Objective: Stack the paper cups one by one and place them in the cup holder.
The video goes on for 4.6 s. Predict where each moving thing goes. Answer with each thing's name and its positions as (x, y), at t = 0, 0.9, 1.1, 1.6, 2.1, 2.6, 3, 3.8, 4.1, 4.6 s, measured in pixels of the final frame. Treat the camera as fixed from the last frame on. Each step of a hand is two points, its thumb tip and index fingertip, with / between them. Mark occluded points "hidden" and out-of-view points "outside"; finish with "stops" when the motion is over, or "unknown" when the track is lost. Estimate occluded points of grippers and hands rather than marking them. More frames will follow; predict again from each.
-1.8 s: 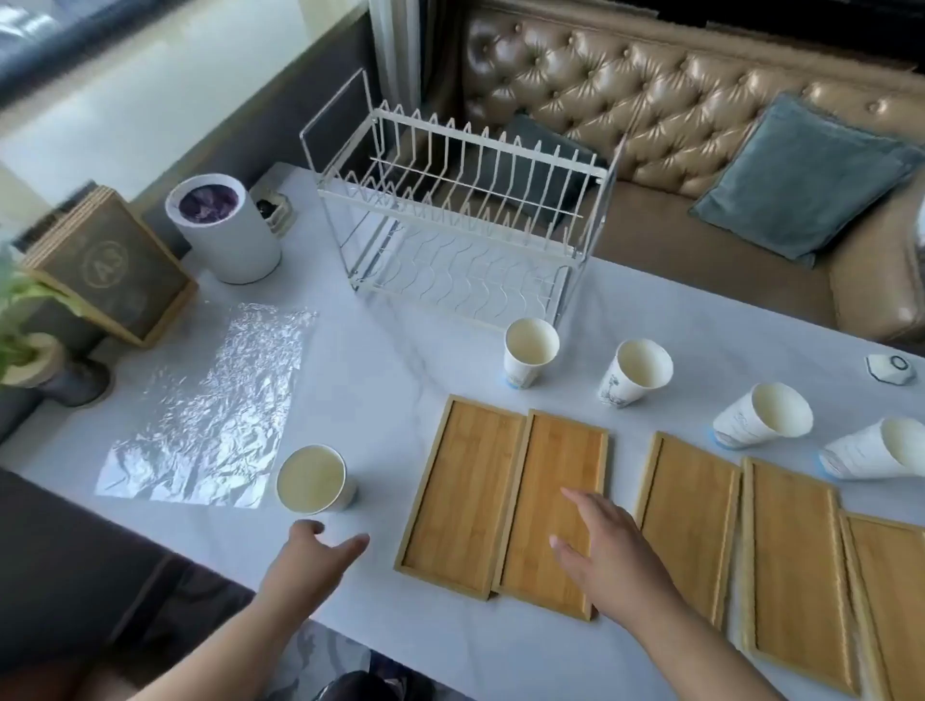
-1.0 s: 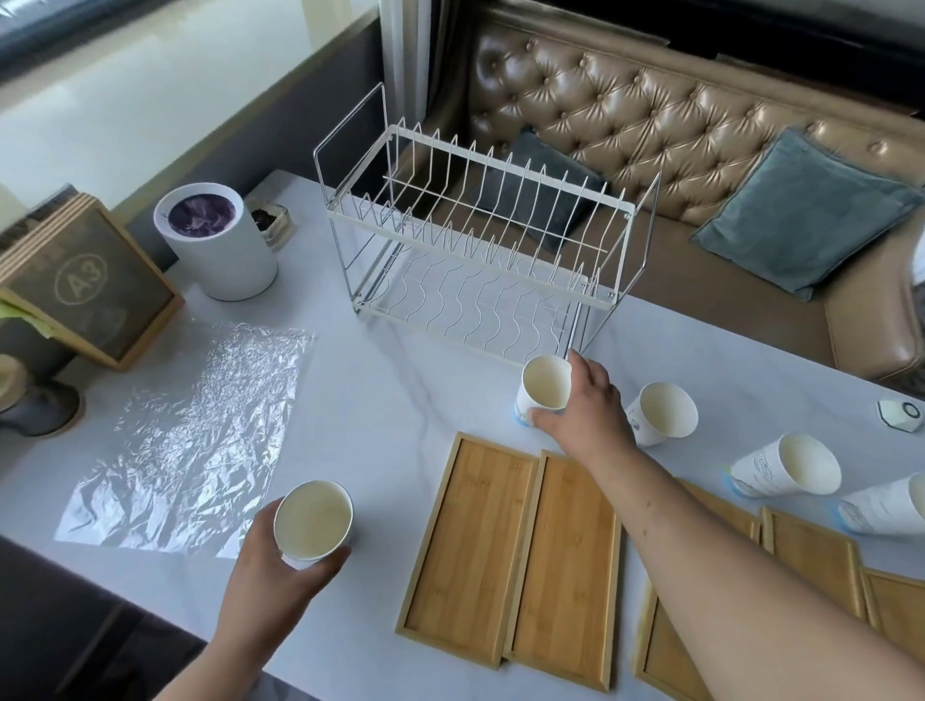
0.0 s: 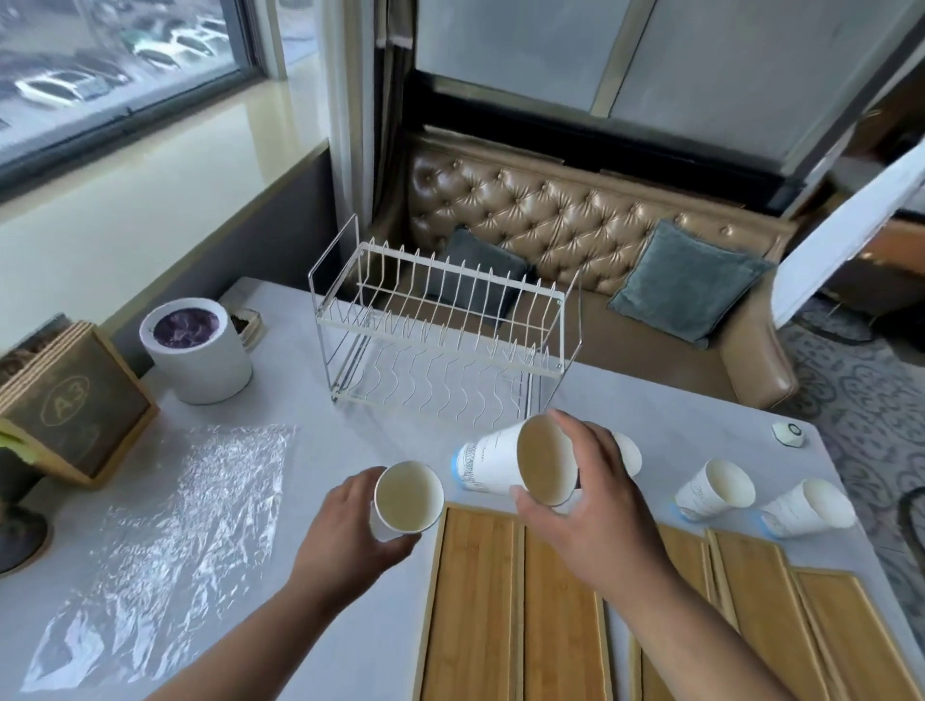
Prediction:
white paper cup: (405, 503) (658, 509) (667, 510) (584, 487) (536, 485) (538, 470) (618, 467) (689, 480) (656, 475) (649, 464)
white paper cup: (516, 461) (763, 511) (752, 510) (620, 464) (567, 460) (568, 450) (644, 450) (712, 462) (678, 459) hidden
white paper cup: (626, 455) (626, 455) (626, 455) (626, 455) (609, 455) (662, 413) (719, 449) (714, 464) (680, 459) (674, 446)
white paper cup: (714, 490) (714, 490) (714, 490) (714, 490) (714, 490) (714, 490) (714, 490) (714, 490) (702, 484) (742, 432)
left hand: (418, 536)/(392, 474) (701, 549)/(695, 467) (707, 548)/(697, 469) (625, 502)/(595, 441) (575, 496)/(545, 444) (566, 487)/(548, 432) (659, 486)/(645, 425) (732, 495)/(702, 438) (691, 490)/(670, 435) (682, 479)/(663, 426)
right hand: (519, 495)/(545, 415) (727, 549)/(753, 451) (747, 553)/(759, 456) (666, 464)/(684, 418) (604, 464)/(622, 419) (678, 438)/(705, 371) (727, 473)/(748, 398) (782, 466)/(775, 421) (721, 486)/(741, 444) (787, 443)/(811, 395)

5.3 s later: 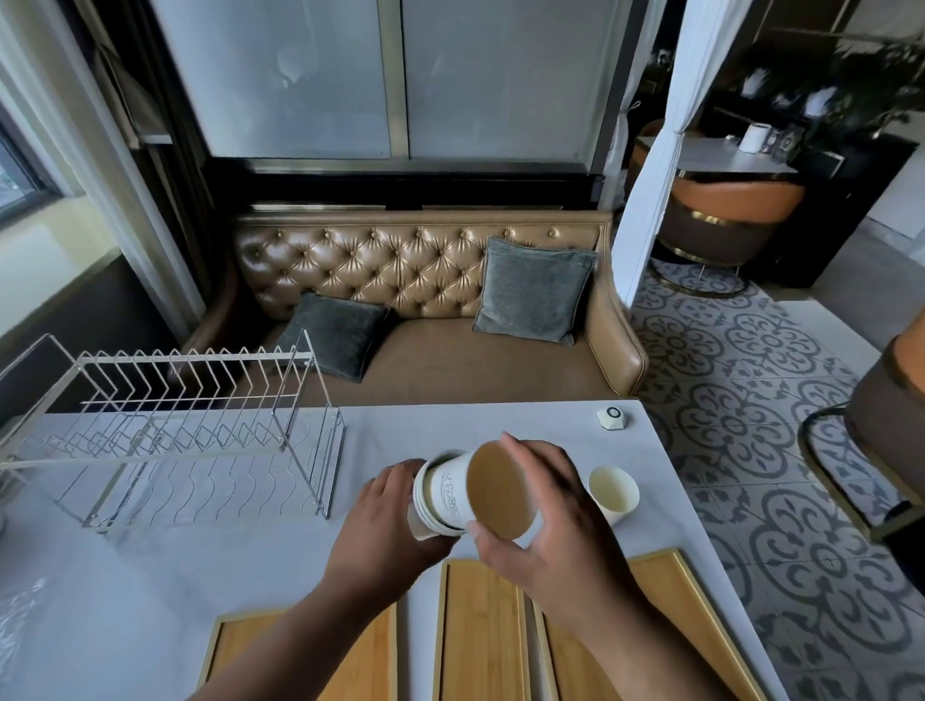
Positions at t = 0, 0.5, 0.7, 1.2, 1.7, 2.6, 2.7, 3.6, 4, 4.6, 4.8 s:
white paper cup: (419, 520) (466, 522) (472, 528) (458, 529) (460, 533) (354, 526) (338, 527) (204, 422) (233, 390) (250, 406) (244, 405)
white paper cup: (481, 491) (509, 494) (508, 498) (491, 498) (493, 503) (363, 495) hidden hidden hidden hidden hidden
white paper cup: (613, 494) (613, 494) (613, 494) (599, 493) (590, 480) (403, 480) (376, 481) (208, 378) (222, 342) (230, 351) (225, 349)
left hand: (460, 528)/(443, 463) (513, 537)/(486, 462) (523, 539)/(498, 472) (508, 536)/(481, 473) (509, 541)/(483, 480) (386, 528)/(358, 470) (368, 532)/(340, 468) (205, 421)/(188, 365) (208, 399)/(189, 364) (207, 429)/(203, 415) (198, 446)/(188, 414)
right hand: (475, 526)/(503, 436) (498, 529)/(527, 441) (522, 517)/(541, 440) (590, 502)/(613, 449) (587, 487)/(605, 441) (388, 520)/(408, 421) (355, 524)/(374, 422) (146, 414)/(161, 326) (184, 367)/(197, 308) (206, 377)/(225, 316) (207, 387)/(225, 324)

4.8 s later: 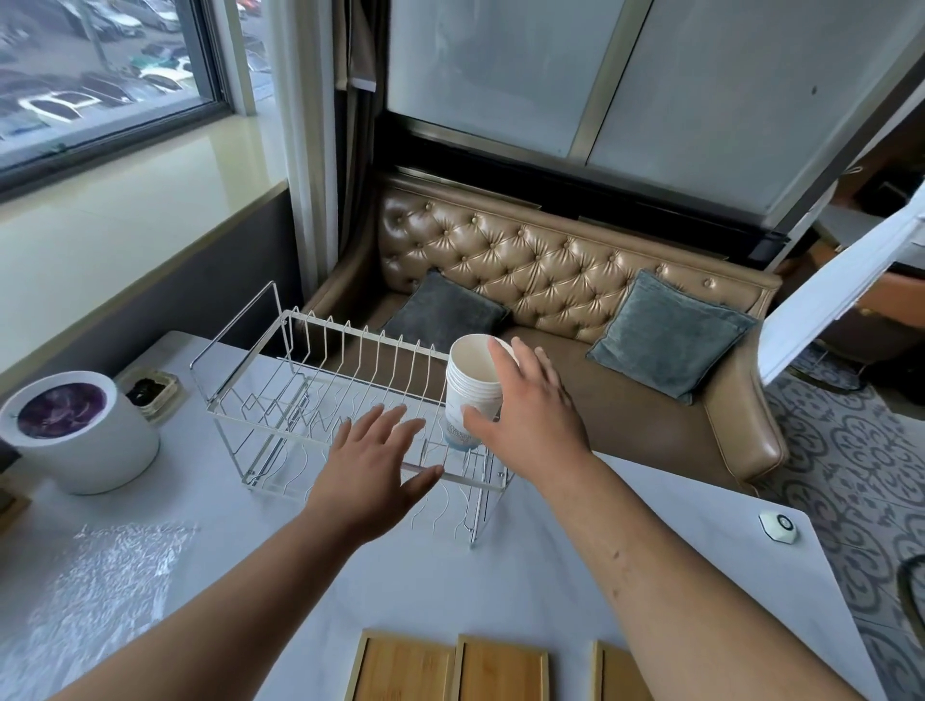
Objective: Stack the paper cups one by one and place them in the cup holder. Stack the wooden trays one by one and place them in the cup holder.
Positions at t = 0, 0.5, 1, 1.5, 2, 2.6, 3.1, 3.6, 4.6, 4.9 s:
rectangular wooden tray: (502, 671) (502, 671) (502, 671) (502, 671) (502, 671) (502, 671) (502, 671) (502, 671) outside outside
rectangular wooden tray: (614, 674) (614, 674) (614, 674) outside outside outside outside stops
left hand: (436, 467)/(415, 420) (429, 635)/(422, 570) outside/(514, 692) outside outside outside outside outside outside outside
right hand: (470, 411)/(498, 341) (537, 626)/(558, 553) outside outside outside outside outside (445, 692)/(441, 624) (542, 651)/(541, 632) outside

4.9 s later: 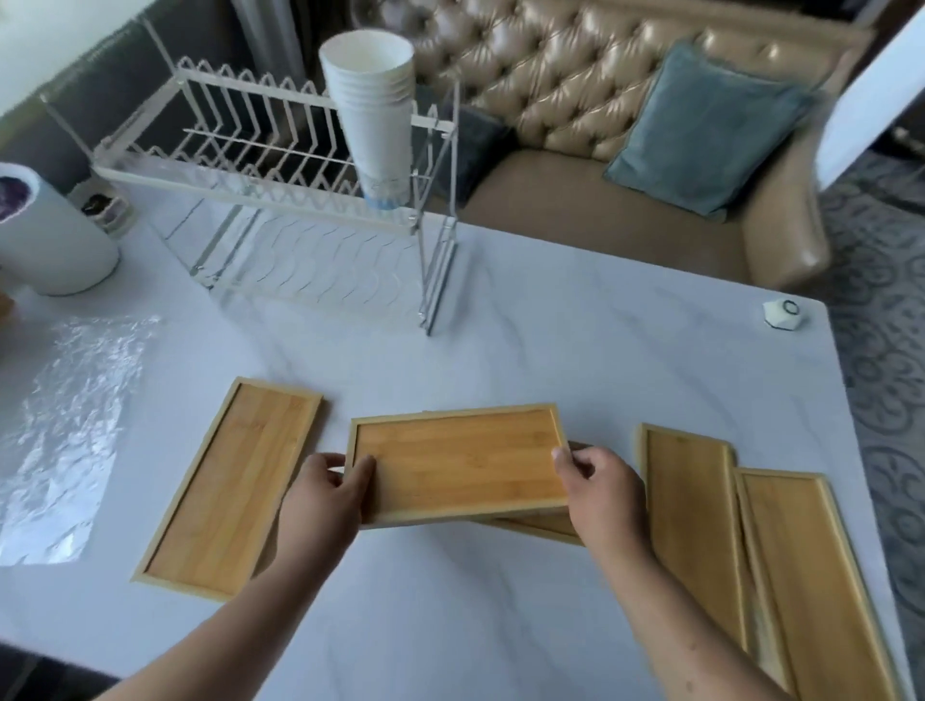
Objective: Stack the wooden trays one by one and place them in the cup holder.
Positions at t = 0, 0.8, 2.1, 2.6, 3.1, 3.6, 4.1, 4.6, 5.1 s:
rectangular wooden tray: (231, 487) (231, 487) (231, 487) (231, 487) (225, 488) (261, 467) (256, 443) (377, 433) (482, 493)
rectangular wooden tray: (457, 464) (519, 473) (508, 477) (508, 469) stops
left hand: (368, 451)/(347, 462) (422, 431)/(403, 458) (419, 445)/(416, 453) (280, 492)/(230, 461) (168, 562)/(80, 548) (177, 519)/(132, 507) (156, 467)/(141, 464) (271, 421)/(271, 447) (382, 444)/(365, 478)
right hand: (558, 448)/(563, 466) (614, 494)/(622, 522) (605, 491)/(599, 500) (408, 473)/(424, 407) (270, 449)/(283, 388) (303, 452)/(349, 401) (334, 417)/(351, 408) (474, 408)/(482, 421) (593, 483)/(603, 511)

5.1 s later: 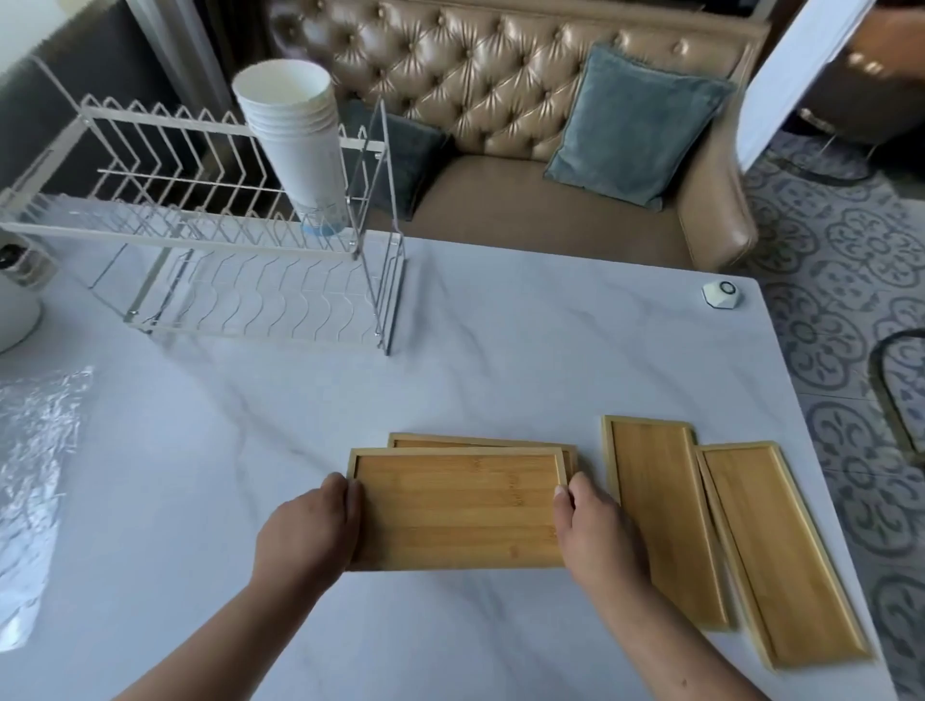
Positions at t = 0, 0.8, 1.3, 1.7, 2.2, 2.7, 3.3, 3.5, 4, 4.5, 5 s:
rectangular wooden tray: (457, 509) (483, 487) (482, 488) (444, 487) (426, 485) stops
rectangular wooden tray: (665, 517) (665, 517) (665, 517) (665, 517) (665, 517) (665, 517) (646, 533) (647, 535) (659, 541) (587, 490) (451, 536)
left hand: (349, 475)/(336, 511) (384, 457)/(371, 487) (384, 455)/(386, 476) (352, 459)/(377, 452) (352, 465)/(323, 437) (545, 502)/(530, 439) (627, 528)/(606, 444) (626, 533)/(600, 426) (629, 451)/(594, 442) (508, 405)/(489, 444) (342, 479)/(322, 525)
right hand: (563, 483)/(576, 509) (579, 475)/(590, 495) (581, 477)/(570, 499) (539, 480)/(521, 497) (524, 504)/(537, 479) (625, 612)/(650, 561) (682, 676)/(669, 617) (686, 684)/(687, 619) (669, 665)/(719, 609) (689, 534)/(679, 546) (560, 511)/(578, 548)

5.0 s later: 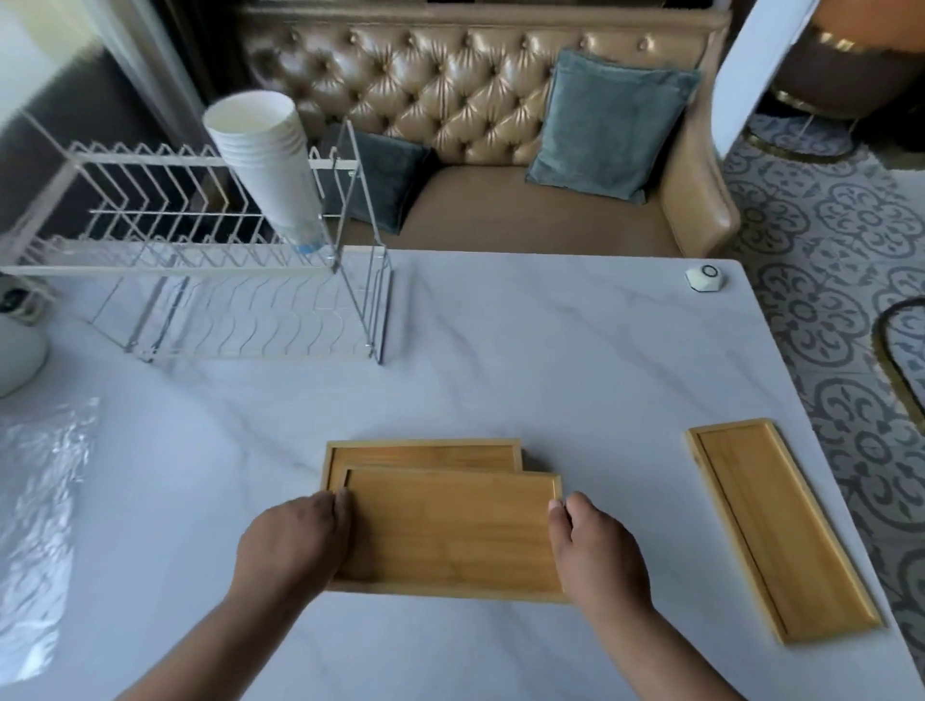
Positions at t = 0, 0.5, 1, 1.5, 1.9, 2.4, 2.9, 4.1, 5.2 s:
rectangular wooden tray: (448, 532) (421, 489) (417, 488) (419, 490) (416, 490) (422, 472) stops
rectangular wooden tray: (783, 529) (783, 529) (783, 529) (783, 529) (783, 529) (783, 529) (783, 529) (758, 523) (409, 513)
left hand: (339, 485)/(322, 531) (318, 455)/(304, 499) (318, 462)/(304, 502) (325, 464)/(339, 468) (330, 466)/(338, 470) (437, 495)/(411, 435) (645, 511)/(630, 448) (701, 434)/(669, 457) (298, 476)/(278, 525)
right hand: (554, 500)/(573, 535) (524, 458)/(539, 487) (516, 454)/(530, 481) (517, 466)/(507, 488) (510, 470)/(502, 496) (562, 517)/(594, 472) (733, 602)/(761, 561) (808, 609)/(860, 595) (520, 482)/(539, 516)

